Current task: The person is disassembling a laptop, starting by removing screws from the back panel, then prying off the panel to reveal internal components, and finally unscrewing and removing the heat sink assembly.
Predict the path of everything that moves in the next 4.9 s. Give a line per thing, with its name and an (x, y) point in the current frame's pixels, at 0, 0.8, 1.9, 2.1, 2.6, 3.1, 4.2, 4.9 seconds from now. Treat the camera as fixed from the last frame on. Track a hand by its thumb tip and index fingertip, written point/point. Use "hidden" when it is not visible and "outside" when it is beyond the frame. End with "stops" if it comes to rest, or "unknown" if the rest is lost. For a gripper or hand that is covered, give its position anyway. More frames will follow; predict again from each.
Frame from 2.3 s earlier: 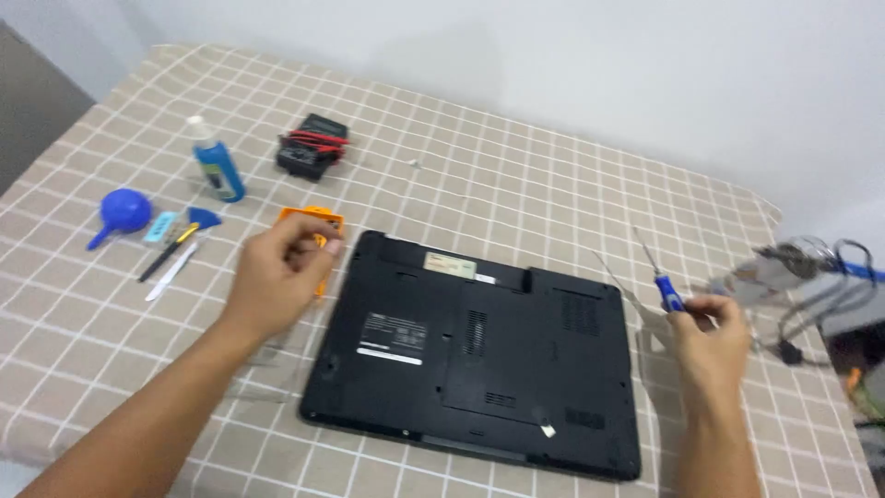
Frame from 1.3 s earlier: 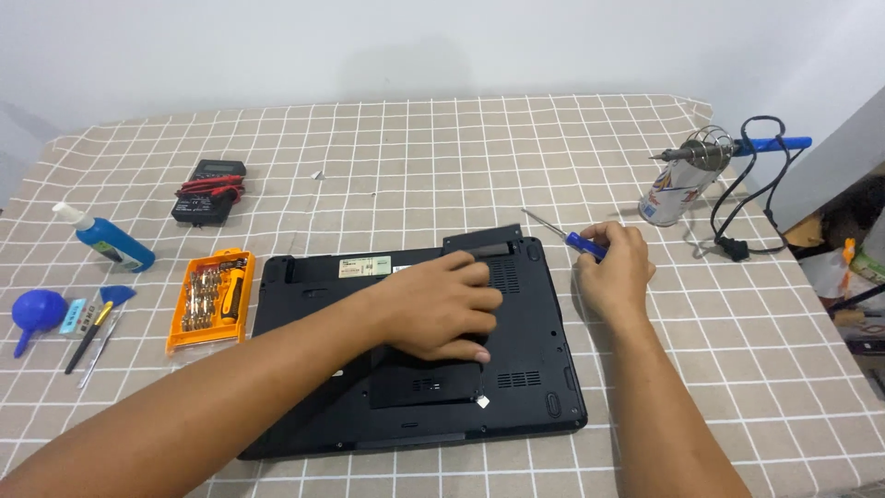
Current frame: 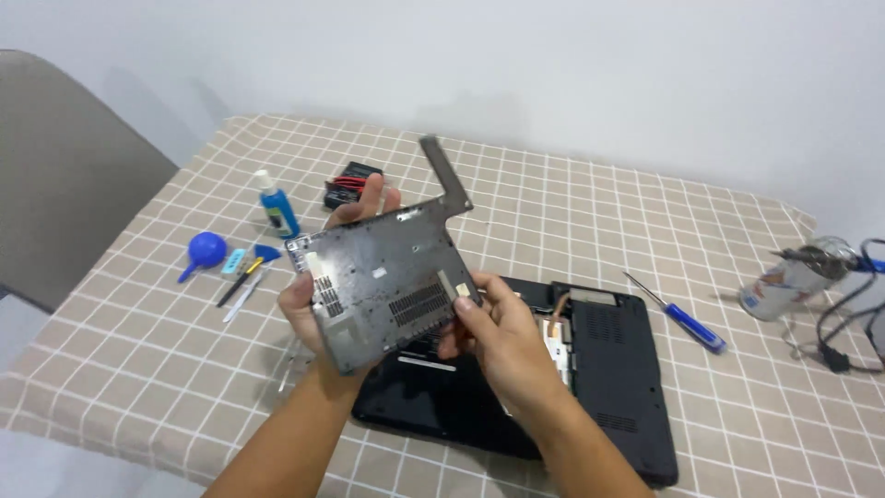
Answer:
blue-handled screwdriver: (676, 314) (676, 314) (676, 314) (676, 314) (676, 314) (676, 314) (677, 319) (609, 255)
black laptop back access panel: (387, 277) (373, 206) (433, 176) stops
left hand: (312, 276)/(353, 208) (339, 237)/(348, 218) (365, 280)/(374, 250) (367, 284)/(377, 251) (369, 284)/(373, 256) (383, 263)/(383, 238) (501, 324)/(504, 296) (527, 297)/(537, 293)
right hand: (459, 298)/(446, 282) (396, 228)/(428, 204) (461, 170)/(468, 159) (474, 192)/(473, 181) (593, 291)/(590, 271) (632, 310)/(632, 290) (688, 342)/(705, 332) (636, 223)/(667, 208)

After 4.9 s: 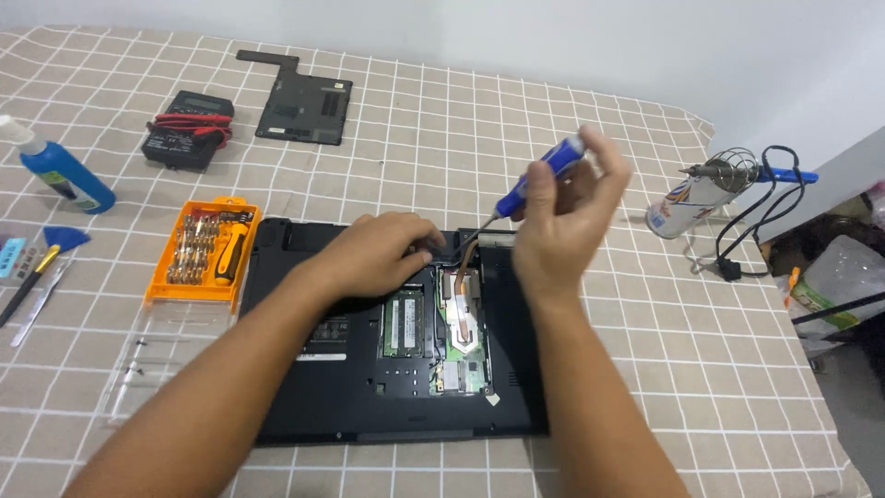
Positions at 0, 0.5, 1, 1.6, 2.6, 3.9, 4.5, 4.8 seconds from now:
blue-handled screwdriver: (517, 196) (498, 223) (495, 228) (493, 230) (493, 225) (474, 232) stops
left hand: (428, 257)/(440, 249) (425, 255)/(437, 253) (423, 256)/(437, 252) (422, 255)/(437, 250) (433, 233)/(437, 248) (422, 255)/(434, 253) stops
right hand: (543, 160)/(579, 137) (503, 185)/(540, 152) (494, 194)/(531, 160) (490, 206)/(525, 170) (492, 200)/(528, 170) (446, 229)/(477, 177) (485, 212)/(495, 162) (481, 211)/(510, 157)

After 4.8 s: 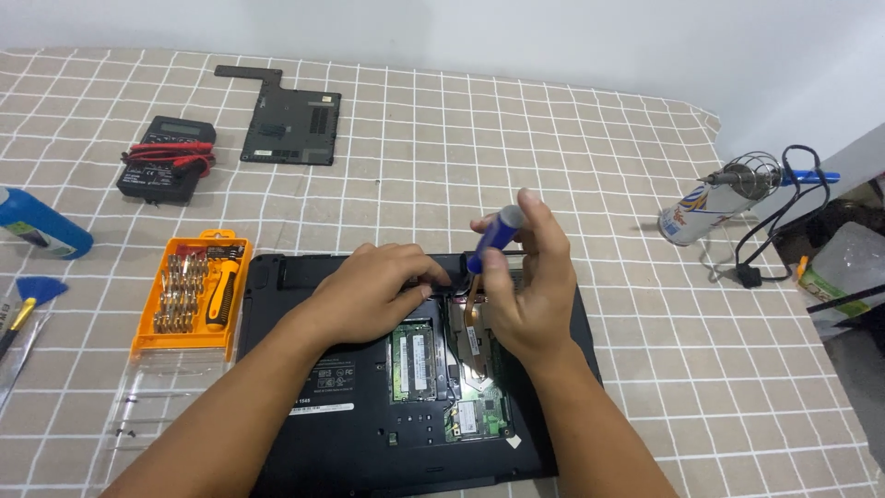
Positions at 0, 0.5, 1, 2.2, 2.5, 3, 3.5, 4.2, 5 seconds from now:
right hand: (493, 251)/(522, 192) (508, 252)/(521, 204) (487, 249)/(513, 199) (508, 249)/(528, 190) (493, 256)/(519, 195) (511, 252)/(531, 194) (473, 263)/(512, 206) (488, 248)/(528, 188) (501, 247)/(527, 195)

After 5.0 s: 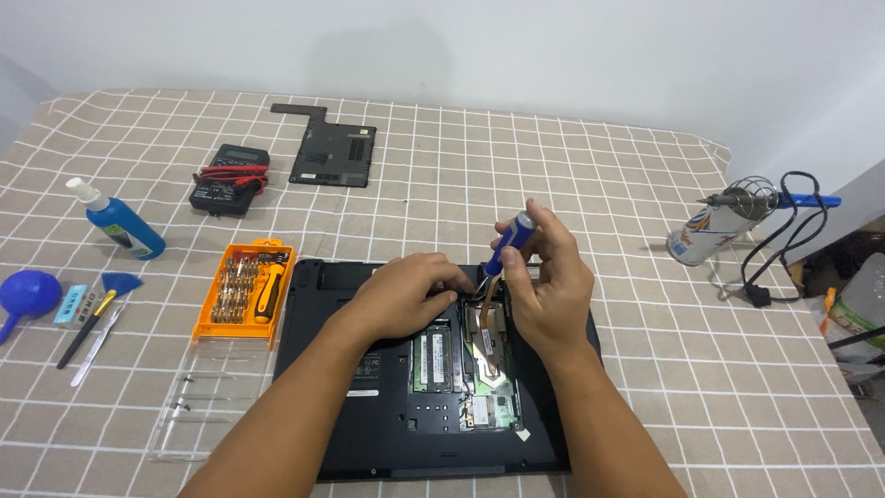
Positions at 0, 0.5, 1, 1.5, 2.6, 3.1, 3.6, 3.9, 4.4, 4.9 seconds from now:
blue-handled screwdriver: (499, 259) (498, 259) (498, 260) (547, 248) (537, 261) stops
left hand: (454, 298)/(467, 292) (454, 299)/(468, 293) (454, 298)/(467, 293) (454, 300)/(468, 293) (474, 336)/(469, 312) stops
right hand: (510, 249)/(533, 204) (510, 250)/(532, 205) (512, 249)/(532, 204) (565, 231)/(598, 185) (549, 253)/(564, 209) (546, 250)/(556, 208) (520, 250)/(558, 204) (540, 252)/(558, 199) (522, 254)/(558, 206) (534, 252)/(570, 210)

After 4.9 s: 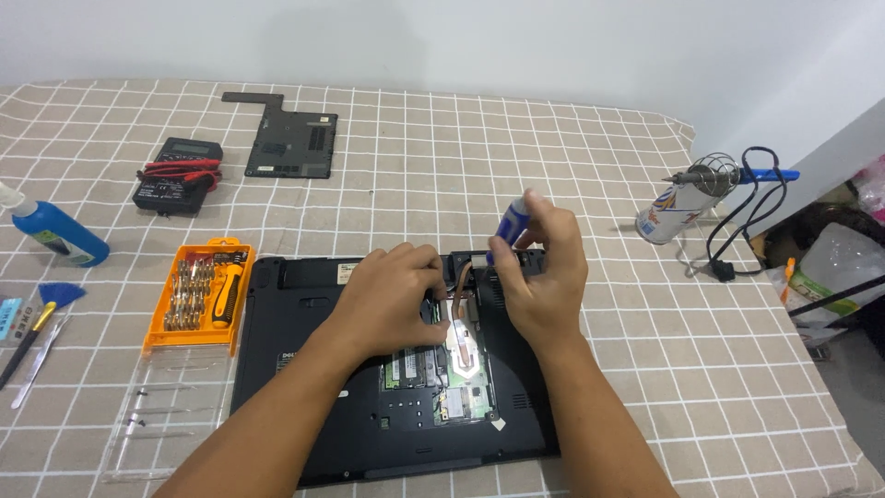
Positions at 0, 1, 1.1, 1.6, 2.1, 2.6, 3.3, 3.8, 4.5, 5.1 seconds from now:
blue-handled screwdriver: (499, 245) (502, 249) (504, 248) (500, 244) (500, 248) (502, 250) (492, 253) (526, 260) (518, 277) (510, 282)
left hand: (448, 329)/(436, 304) (448, 329)/(435, 304) (446, 330)/(435, 305) (447, 331)/(435, 304) (446, 329)/(434, 305) (445, 329)/(433, 304) (446, 328)/(433, 307) (447, 328)/(437, 303) (458, 340)/(460, 300) (459, 342)/(461, 300)
right hand: (499, 239)/(533, 193) (510, 238)/(539, 193) (524, 242)/(535, 195) (493, 242)/(528, 198) (512, 241)/(540, 190) (516, 241)/(540, 196) (507, 241)/(534, 204) (560, 243)/(589, 208) (539, 251)/(560, 214) (502, 266)/(534, 236)

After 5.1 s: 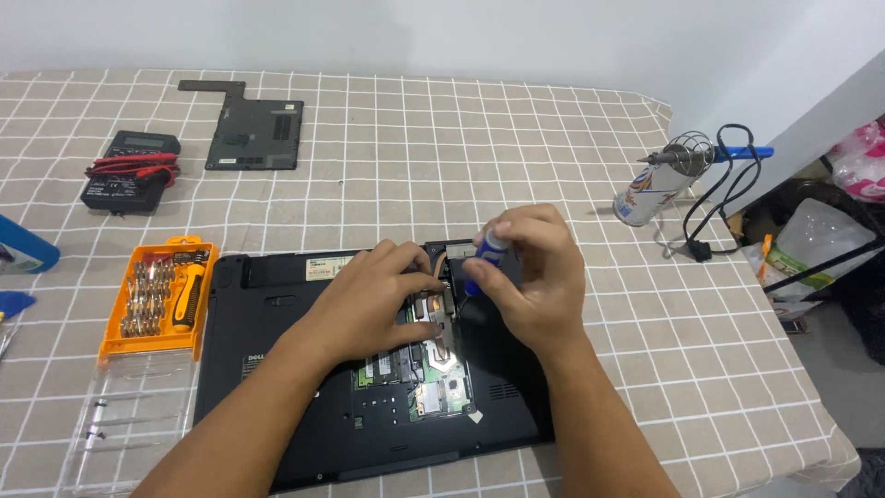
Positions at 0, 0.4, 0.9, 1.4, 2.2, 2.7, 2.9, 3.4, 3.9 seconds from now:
left hand: (434, 335)/(435, 291) (434, 334)/(437, 290) (437, 325)/(437, 289) (434, 325)/(436, 292) (431, 321)/(437, 290) (432, 320)/(436, 292) (431, 319)/(437, 289) (421, 323)/(434, 283) (417, 322)/(438, 273)
right hand: (469, 256)/(500, 224) (489, 247)/(492, 214) (477, 250)/(487, 210) (502, 249)/(488, 205) (469, 261)/(483, 214) (502, 247)/(490, 206) (469, 252)/(489, 211) (496, 248)/(495, 202) (480, 256)/(490, 209)

